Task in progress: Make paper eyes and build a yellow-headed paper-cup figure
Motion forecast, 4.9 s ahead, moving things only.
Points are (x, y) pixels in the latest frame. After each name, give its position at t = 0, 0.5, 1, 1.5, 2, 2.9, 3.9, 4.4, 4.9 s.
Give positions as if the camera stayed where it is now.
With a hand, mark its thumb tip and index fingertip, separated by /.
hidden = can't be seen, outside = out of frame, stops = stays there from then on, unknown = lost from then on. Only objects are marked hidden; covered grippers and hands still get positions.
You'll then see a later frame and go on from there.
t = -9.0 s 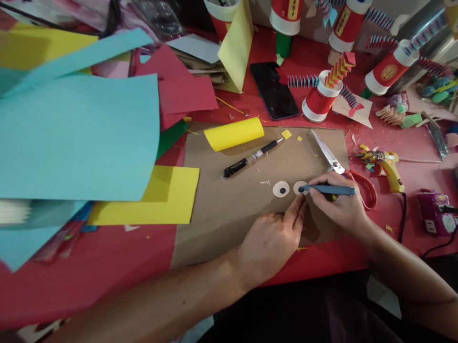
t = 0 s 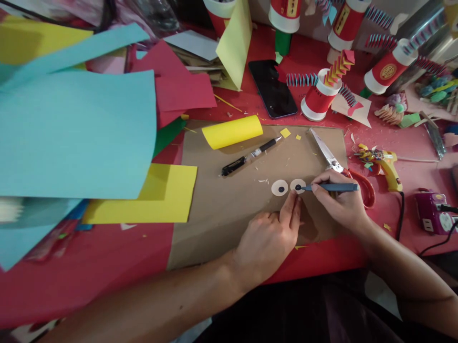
blue marker pen: (330, 187) (340, 181) (324, 193) (334, 191) (346, 190) (317, 194) (310, 193) stops
left hand: (286, 214)/(298, 200) (292, 215)/(296, 201) (289, 217)/(299, 201) (313, 266)/(316, 259) (266, 173)/(274, 178) (273, 182)/(282, 184) stops
right hand: (313, 185)/(313, 191) (319, 177)/(319, 182) (309, 192)/(299, 186) (315, 187)/(303, 182) (331, 181)/(329, 169) (300, 189)/(299, 193) (293, 192)/(291, 193) stops

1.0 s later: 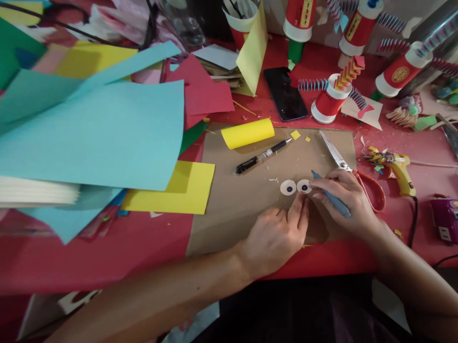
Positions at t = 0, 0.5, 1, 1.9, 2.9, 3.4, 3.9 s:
blue marker pen: (331, 194) (341, 192) (354, 191) (325, 194) (317, 193) stops
left hand: (297, 216)/(307, 202) (319, 264)/(322, 258) (276, 172)/(283, 178) (282, 181)/(290, 185) stops
right hand: (316, 193)/(307, 186) (322, 188)/(311, 182) (339, 183)/(337, 170) (308, 189)/(307, 193) (301, 191)/(299, 193) stops

